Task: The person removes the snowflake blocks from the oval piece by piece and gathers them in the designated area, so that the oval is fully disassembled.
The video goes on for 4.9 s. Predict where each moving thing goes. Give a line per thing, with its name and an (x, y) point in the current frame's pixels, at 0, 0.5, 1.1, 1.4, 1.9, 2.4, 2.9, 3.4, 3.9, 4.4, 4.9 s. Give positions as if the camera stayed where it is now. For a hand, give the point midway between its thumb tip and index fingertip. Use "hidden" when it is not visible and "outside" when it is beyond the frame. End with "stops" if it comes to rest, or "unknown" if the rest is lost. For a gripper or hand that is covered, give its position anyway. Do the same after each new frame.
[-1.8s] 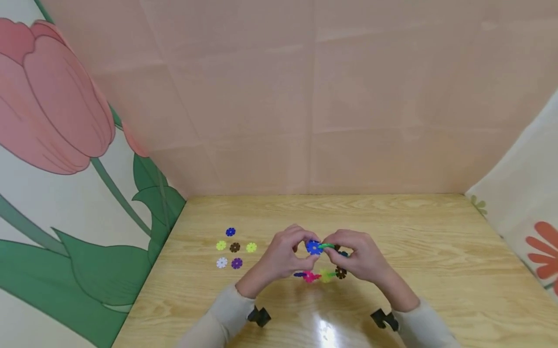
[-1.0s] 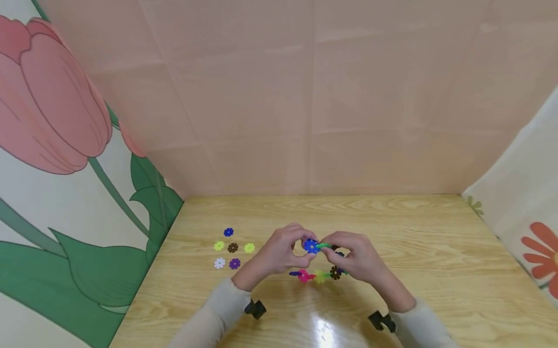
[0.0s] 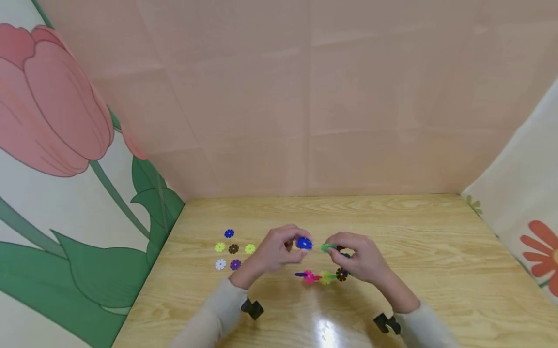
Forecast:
blue snowflake block: (291, 241) (274, 237) (236, 232) (227, 230) (216, 231) stops
green snowflake block: (328, 246) (339, 237) (334, 239) (332, 240) (331, 247) (330, 250) (330, 250) (328, 250) (325, 252) (322, 254) (320, 256)
blue snowflake block: hidden (344, 251) (339, 254) (338, 255) (337, 259) (336, 262) (336, 262) (335, 262) (332, 263) stops
teal snowflake block: hidden (355, 264) (352, 266) (350, 266) (349, 272) (349, 275) (349, 275) (348, 275) (345, 274) stops
right hand: (338, 250) (347, 242) (342, 243) (341, 245) (339, 251) (339, 254) (339, 255) (337, 255) (336, 256) (333, 257) (332, 259)

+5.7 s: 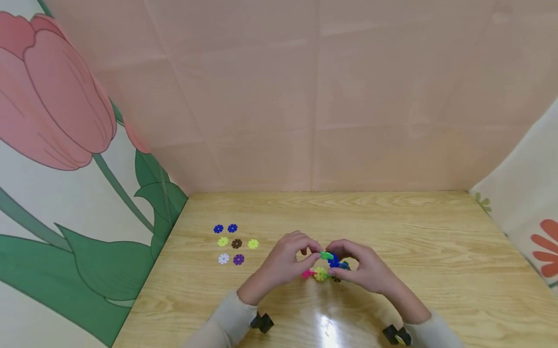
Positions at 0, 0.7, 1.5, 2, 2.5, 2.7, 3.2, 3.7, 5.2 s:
green snowflake block: (326, 255) (322, 254) (315, 248) (297, 249) (271, 246) (261, 238) (251, 229) stops
blue snowflake block: (334, 261) (331, 258) (329, 256) (329, 256) (329, 256) (329, 257) (329, 257) (327, 254) (322, 255)
left hand: (332, 256) (335, 258) (329, 250) (313, 250) (284, 246) (274, 239) (265, 230) (264, 228) (334, 256)

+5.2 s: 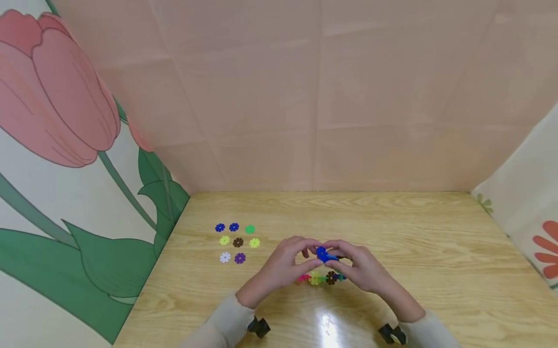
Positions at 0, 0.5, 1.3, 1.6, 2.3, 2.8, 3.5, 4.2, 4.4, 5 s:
blue snowflake block: (322, 253) (323, 253) (323, 250) (313, 247) (256, 237) (228, 238) (214, 243) stops
left hand: (334, 254) (334, 255) (336, 253) (325, 250) (267, 237) (240, 238) (224, 242) (223, 243) (229, 238) (280, 236)

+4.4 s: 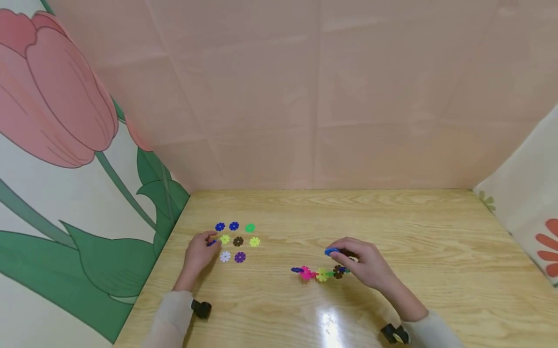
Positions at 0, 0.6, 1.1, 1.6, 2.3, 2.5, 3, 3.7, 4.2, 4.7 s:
light blue snowflake block: (331, 250) (327, 252) (323, 252) (319, 252) (318, 248) (318, 248) (318, 249) (318, 245) (318, 248) (316, 249)
left hand: (228, 237) (279, 235) (317, 249) (331, 255) (330, 252) stops

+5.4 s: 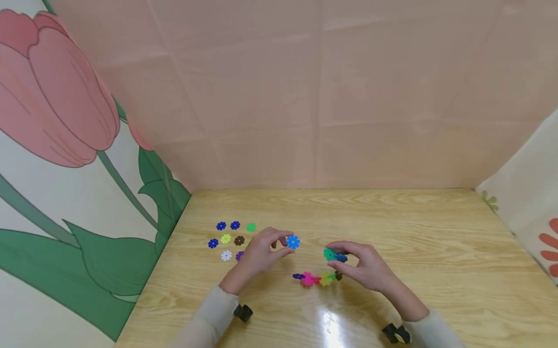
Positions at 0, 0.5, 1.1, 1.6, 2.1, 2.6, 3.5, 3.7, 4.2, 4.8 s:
light blue snowflake block: (293, 242) (269, 231) stops
teal snowflake block: (330, 253) (329, 254) (328, 253) (326, 252) (323, 250) (322, 251) (321, 254) stops
multicolored snowflake block chain: (324, 280) (325, 279) (324, 278) (323, 278) (320, 273) (322, 265) stops
left hand: (304, 242) (281, 230) (277, 229) (300, 230) (325, 246) (330, 251) (333, 258) stops

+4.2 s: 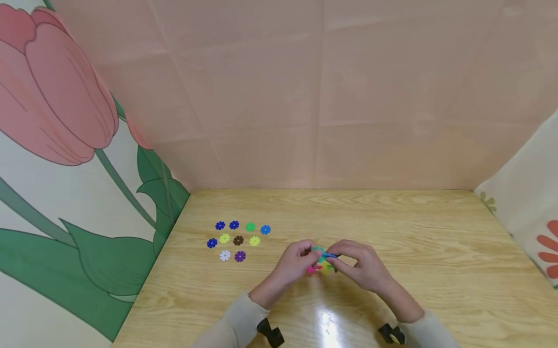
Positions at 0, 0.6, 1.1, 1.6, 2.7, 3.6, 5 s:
teal snowflake block: (320, 253) (317, 253) (318, 253) (317, 252) (321, 253) (320, 253) (272, 250)
multicolored snowflake block chain: (323, 268) (324, 269) (327, 270) (326, 271) (331, 269) (330, 269) (334, 275)
left hand: (331, 257) (329, 258) (332, 259) (331, 258) (339, 251) (335, 254) (286, 252)
right hand: (337, 260) (337, 260) (337, 259) (337, 259) (343, 258) (342, 258) (349, 261)

